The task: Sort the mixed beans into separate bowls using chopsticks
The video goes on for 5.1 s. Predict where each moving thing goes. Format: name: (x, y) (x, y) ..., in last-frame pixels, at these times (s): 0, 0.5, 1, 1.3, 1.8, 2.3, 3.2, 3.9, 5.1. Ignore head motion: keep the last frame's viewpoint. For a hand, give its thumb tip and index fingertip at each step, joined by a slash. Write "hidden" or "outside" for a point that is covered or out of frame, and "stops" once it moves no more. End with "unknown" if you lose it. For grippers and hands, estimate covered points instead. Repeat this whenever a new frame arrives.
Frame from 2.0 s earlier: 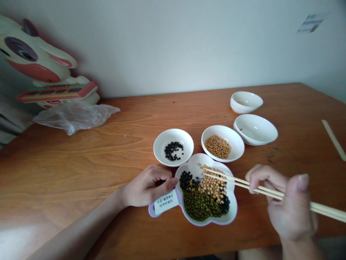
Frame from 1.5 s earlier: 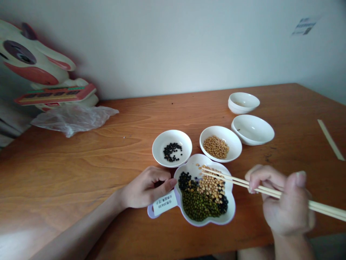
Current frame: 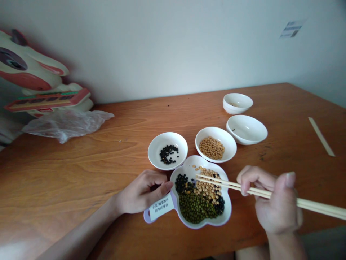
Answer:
pair of wooden chopsticks: (259, 193) (274, 180) (260, 189) (261, 190) (263, 190) (261, 188) (267, 173) (257, 190) (264, 191)
right hand: (302, 179)/(248, 198) outside/(276, 184) (287, 175)/(243, 191) (290, 176)/(244, 192) (301, 176)/(247, 191) (288, 172)/(244, 191) (307, 162)/(263, 172) (274, 175)/(234, 188) (314, 183)/(248, 192)

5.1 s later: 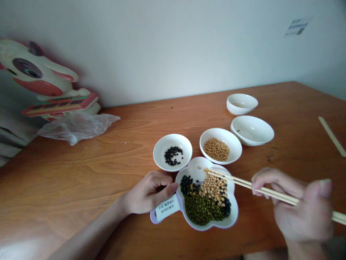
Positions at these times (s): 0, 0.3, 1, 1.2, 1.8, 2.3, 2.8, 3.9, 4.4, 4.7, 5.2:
pair of wooden chopsticks: (271, 193) (269, 195) (269, 195) (274, 193) (257, 193) (256, 193) (262, 193) (272, 194) (279, 198) (268, 203) (264, 201)
right hand: (326, 185)/(255, 194) (312, 186)/(250, 195) (306, 182)/(246, 194) outside/(261, 193) (281, 180)/(231, 192) (274, 176)/(230, 190) (300, 179)/(239, 192) outside/(262, 195) outside/(271, 200) (326, 194)/(250, 205) (308, 189)/(246, 203)

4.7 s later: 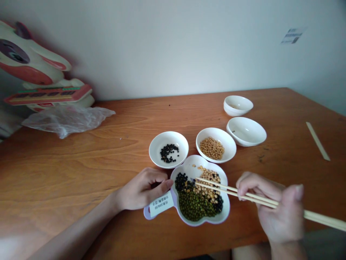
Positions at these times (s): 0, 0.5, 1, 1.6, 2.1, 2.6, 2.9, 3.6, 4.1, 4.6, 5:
pair of wooden chopsticks: (258, 199) (255, 198) (255, 193) (250, 197) (258, 195) (255, 193) (254, 193) (255, 194) (251, 192) (249, 194) (246, 193)
right hand: (310, 191)/(242, 202) (295, 187)/(238, 200) (307, 186)/(239, 194) (280, 186)/(229, 198) (313, 189)/(242, 196) (306, 190)/(238, 192) (292, 185)/(234, 191) (294, 187)/(235, 192) (284, 186)/(231, 189) (275, 185)/(227, 189) (251, 177)/(222, 181)

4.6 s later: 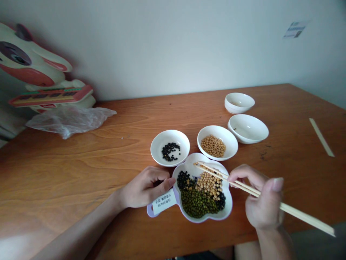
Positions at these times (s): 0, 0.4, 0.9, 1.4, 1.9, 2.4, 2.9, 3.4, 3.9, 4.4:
pair of wooden chopsticks: (252, 191) (248, 189) (251, 192) (253, 192) (257, 193) (262, 194) (267, 196) (267, 195) (265, 194) (258, 193)
right hand: (278, 181)/(229, 186) (254, 174)/(224, 178) (270, 184)/(229, 188) (272, 181)/(229, 187) (284, 185)/(233, 189) unknown

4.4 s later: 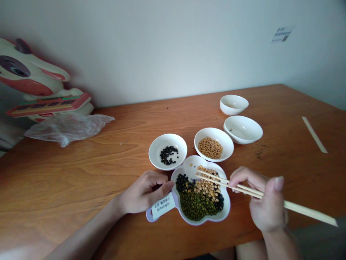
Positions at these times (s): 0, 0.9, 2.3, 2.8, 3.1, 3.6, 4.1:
right hand: (283, 182)/(232, 192) (289, 182)/(234, 191) (276, 176)/(229, 186) (277, 176)/(231, 187) (275, 177)/(228, 188) (273, 177)/(228, 188) (268, 176)/(226, 188)

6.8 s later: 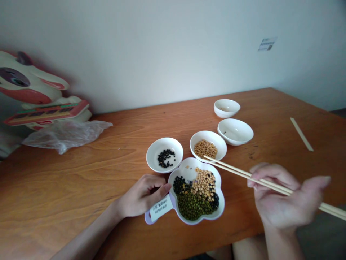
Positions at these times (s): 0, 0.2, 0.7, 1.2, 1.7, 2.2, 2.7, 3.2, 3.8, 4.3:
pair of wooden chopsticks: (263, 182) (255, 190) (247, 191) (250, 189) (259, 183) (255, 175) (260, 165) (250, 159) (255, 159) (252, 165)
left hand: (171, 187)/(159, 201) (171, 187)/(159, 202) (170, 187)/(158, 202) (171, 187)/(158, 200) (170, 188)/(158, 201) (170, 187)/(159, 201) (171, 185)/(163, 197) (160, 173)/(158, 189) (157, 175)/(157, 177) (157, 177)/(154, 191)
right hand: (331, 178)/(257, 182) (305, 179)/(242, 196) (268, 172)/(232, 194) (276, 173)/(234, 193) (329, 181)/(259, 184) (274, 154)/(245, 173) (252, 165)/(245, 161) (245, 152)/(235, 156) (251, 154)/(235, 160) (242, 162)/(229, 165)

